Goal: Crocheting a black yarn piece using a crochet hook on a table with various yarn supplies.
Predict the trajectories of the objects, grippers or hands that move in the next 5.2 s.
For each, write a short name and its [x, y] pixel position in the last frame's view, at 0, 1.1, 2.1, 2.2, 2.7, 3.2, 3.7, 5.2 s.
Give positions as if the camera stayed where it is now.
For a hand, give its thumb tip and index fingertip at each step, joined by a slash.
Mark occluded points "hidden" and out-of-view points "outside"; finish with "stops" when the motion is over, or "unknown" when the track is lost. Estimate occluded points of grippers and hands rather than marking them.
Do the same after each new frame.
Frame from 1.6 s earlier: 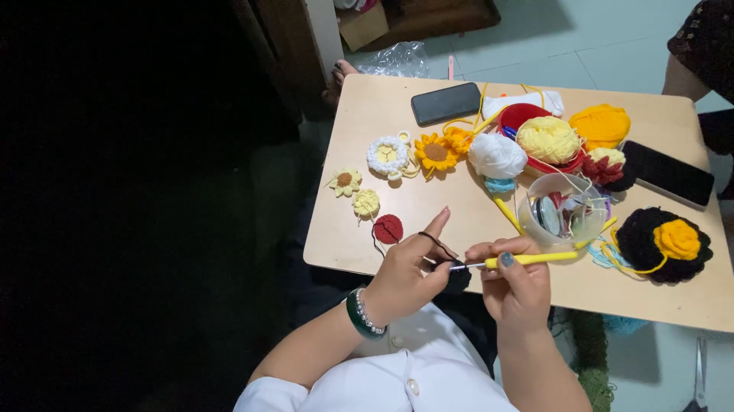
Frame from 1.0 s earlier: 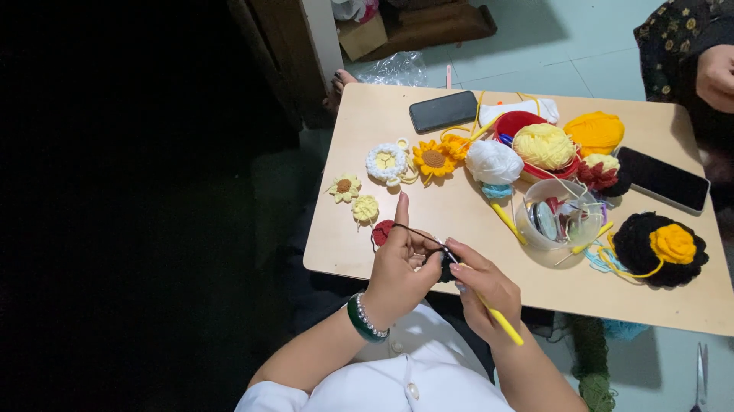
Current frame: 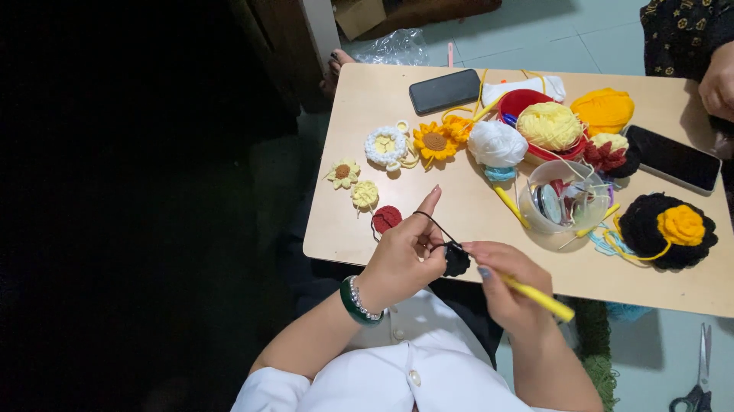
yellow-handled crochet hook: [522, 288] [531, 277] [508, 289] [492, 300] [508, 246] [479, 311] [510, 314] [523, 258]
small black crochet piece: [455, 260] [455, 272] [454, 261] [453, 260] [451, 269] [448, 263] [439, 256] [449, 277]
left hand: [436, 253]/[437, 190] [443, 262]/[461, 214] [456, 263]/[448, 201] [456, 261]/[449, 204] [448, 264]/[452, 215] [443, 271]/[449, 215] [430, 258]/[453, 230] [439, 274]/[460, 219]
right hand: [475, 265]/[473, 259] [510, 271]/[501, 267] [479, 258]/[476, 256] [468, 261]/[468, 255] [502, 243]/[494, 243] [460, 270]/[449, 260] [468, 286]/[462, 280] [510, 258]/[502, 259]

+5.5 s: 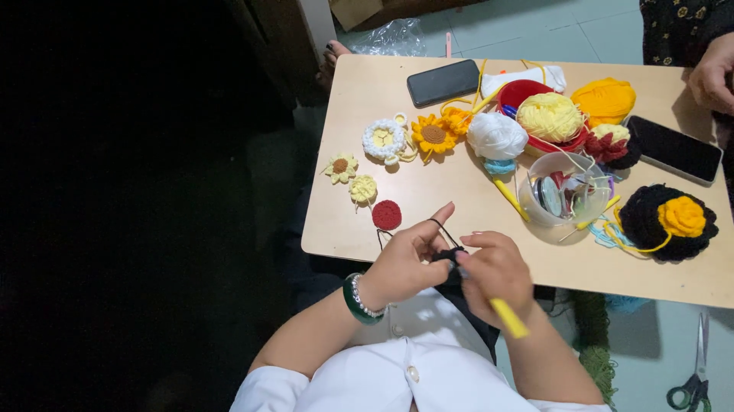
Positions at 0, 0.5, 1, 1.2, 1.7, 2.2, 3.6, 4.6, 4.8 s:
yellow-handled crochet hook: [495, 302] [500, 306] [502, 251] [500, 249] [517, 266] [531, 255] [512, 262] [483, 242] [477, 240]
small black crochet piece: [451, 260] [436, 251] [456, 257] [454, 259] [467, 265] [453, 277] [450, 260] [451, 251] [444, 247]
left hand: [444, 270]/[451, 210] [428, 254]/[452, 229] [445, 262]/[464, 225] [450, 267]/[451, 190] [460, 274]/[469, 222] [443, 280]/[472, 242] [441, 260]/[464, 246] [449, 255]/[453, 213] [443, 246]/[443, 203]
right hand: [466, 267]/[456, 260] [465, 279]/[456, 277] [501, 242]/[490, 244] [494, 242]/[484, 243] [507, 258]/[501, 259] [521, 252]/[513, 254] [500, 261]/[488, 262] [487, 235]/[471, 226] [481, 235]/[466, 224]

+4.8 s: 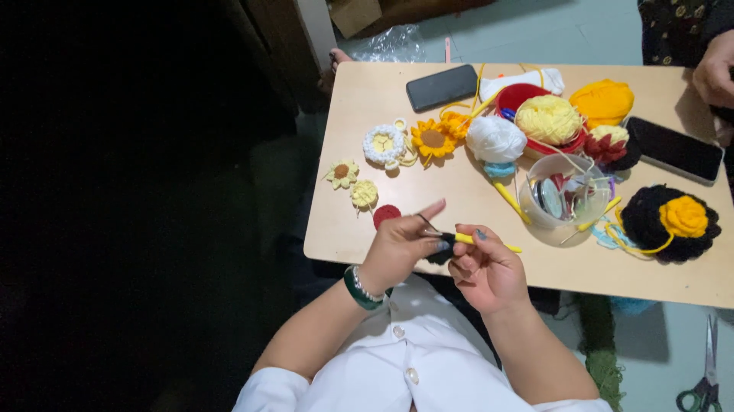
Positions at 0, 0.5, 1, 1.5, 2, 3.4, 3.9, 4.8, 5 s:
yellow-handled crochet hook: [475, 240] [481, 244] [460, 240] [501, 266] [510, 279] [513, 271] [503, 283] [487, 261] [489, 255]
small black crochet piece: [442, 248] [439, 249] [440, 235] [433, 262] [413, 275] [436, 258] [439, 254] [448, 252] [448, 253]
left hand: [441, 247]/[440, 205] [440, 247]/[451, 219] [437, 234]/[421, 192] [432, 260]/[433, 206] [413, 271]/[440, 219] [431, 251]/[437, 244] [437, 239]/[441, 234] [441, 256]/[428, 207] [382, 209]/[367, 177]
right hand: [479, 235]/[463, 225] [476, 237]/[460, 227] [471, 239]/[458, 224] [482, 265]/[471, 255] [495, 280]/[479, 277] [501, 271]/[490, 260] [487, 277]/[475, 271] [460, 249]/[462, 240] [461, 239]/[464, 232]

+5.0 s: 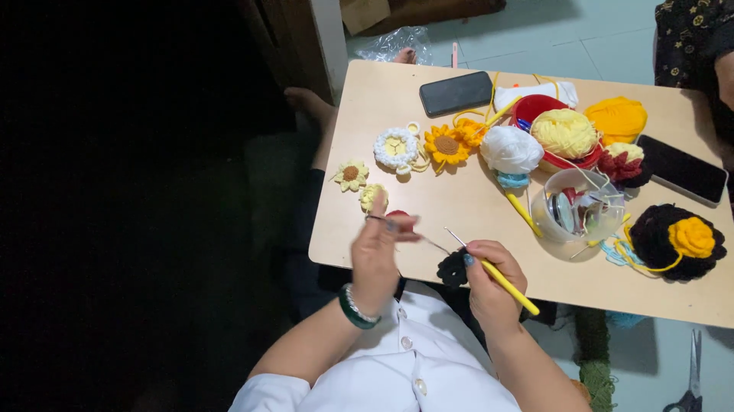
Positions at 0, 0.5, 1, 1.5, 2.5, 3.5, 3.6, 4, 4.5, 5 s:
yellow-handled crochet hook: [495, 274] [529, 256] [512, 263] [509, 271] [545, 267] [526, 279] [519, 282] [510, 277] [513, 280] [522, 265]
small black crochet piece: [454, 269] [486, 254] [473, 263] [459, 252] [502, 255] [485, 264] [481, 261] [478, 259] [475, 260] [471, 268]
left hand: [393, 223]/[378, 188] [328, 180]/[295, 159] [467, 252]/[462, 264] [451, 253]/[458, 233] [432, 232]/[414, 240] [464, 266]/[494, 210] [468, 275]/[492, 209] [486, 269]/[486, 203] [471, 259]/[484, 239] [466, 266]/[476, 214]
right hand: [468, 256]/[471, 249] [503, 242]/[508, 236] [482, 249]/[487, 237] [491, 252]/[479, 235] [514, 246]/[514, 232] [503, 255]/[501, 244] [500, 252]/[499, 243] [492, 252]/[494, 244] [494, 252]/[497, 235] [500, 251]/[488, 246]

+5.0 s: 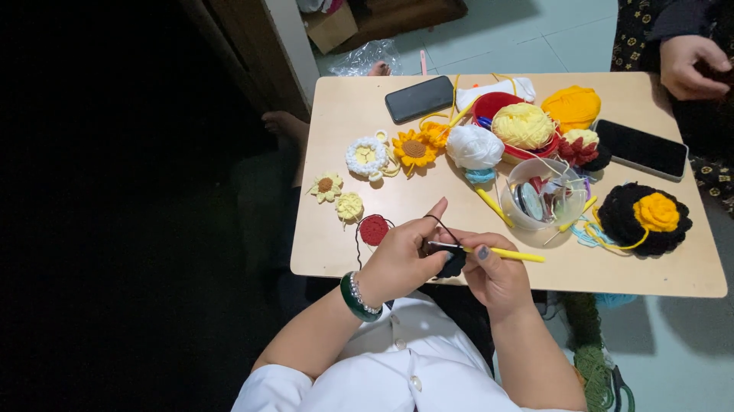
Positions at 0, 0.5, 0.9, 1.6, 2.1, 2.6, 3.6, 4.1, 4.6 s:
yellow-handled crochet hook: [495, 252] [505, 247] [516, 255] [468, 296] [515, 284] [494, 258] [511, 256] [531, 286] [479, 296]
small black crochet piece: [448, 260] [453, 257] [446, 263] [444, 269] [438, 246] [444, 262] [453, 274] [445, 269] [442, 269]
left hand: [443, 258]/[448, 207] [439, 257]/[447, 223] [435, 258]/[447, 243] [439, 272]/[454, 229] [429, 246]/[443, 241] [440, 265]/[451, 218] [445, 273]/[458, 230] [438, 272]/[453, 225] [437, 269]/[455, 222]
right hand: [474, 241]/[462, 237] [499, 244]/[492, 240] [491, 255]/[483, 251] [441, 271]/[442, 278] [475, 271]/[467, 265] [492, 250]/[475, 244] [513, 252]/[500, 251] [504, 273]/[489, 270] [454, 284]/[447, 281]

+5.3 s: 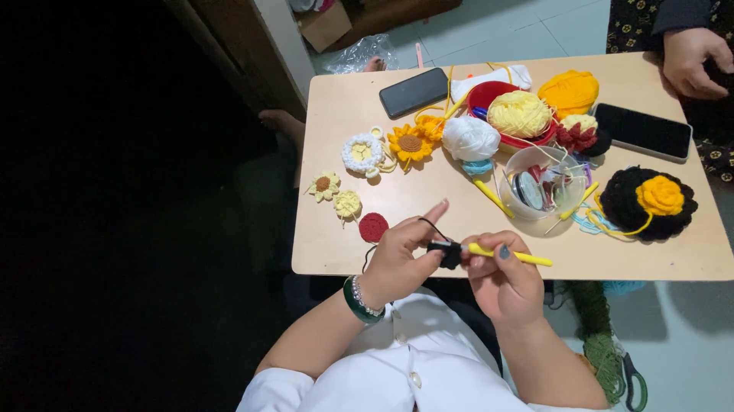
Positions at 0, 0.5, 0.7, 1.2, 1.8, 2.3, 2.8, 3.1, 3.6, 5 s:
yellow-handled crochet hook: [498, 254] [495, 249] [496, 255] [495, 243] [503, 251] [508, 256] [520, 257] [524, 260] [468, 296] [493, 255]
small black crochet piece: [446, 254] [453, 259] [445, 258] [449, 253] [456, 253] [460, 269] [448, 279] [440, 277] [450, 264] [443, 247]
left hand: [438, 252]/[453, 231] [451, 266]/[446, 204] [442, 255]/[442, 201] [449, 256]/[454, 203] [451, 253]/[450, 205] [451, 272]/[454, 221] [438, 280]/[458, 230] [433, 275]/[457, 237] [445, 272]/[446, 216] [440, 245]/[446, 203]
right hand: [501, 251]/[487, 247] [494, 240]/[483, 240] [491, 243]/[478, 247] [497, 234]/[484, 236] [500, 238]/[487, 237] [518, 249]/[506, 251] [519, 254]/[504, 259] [512, 257]/[492, 264] [448, 281]/[447, 273] [497, 245]/[484, 247]

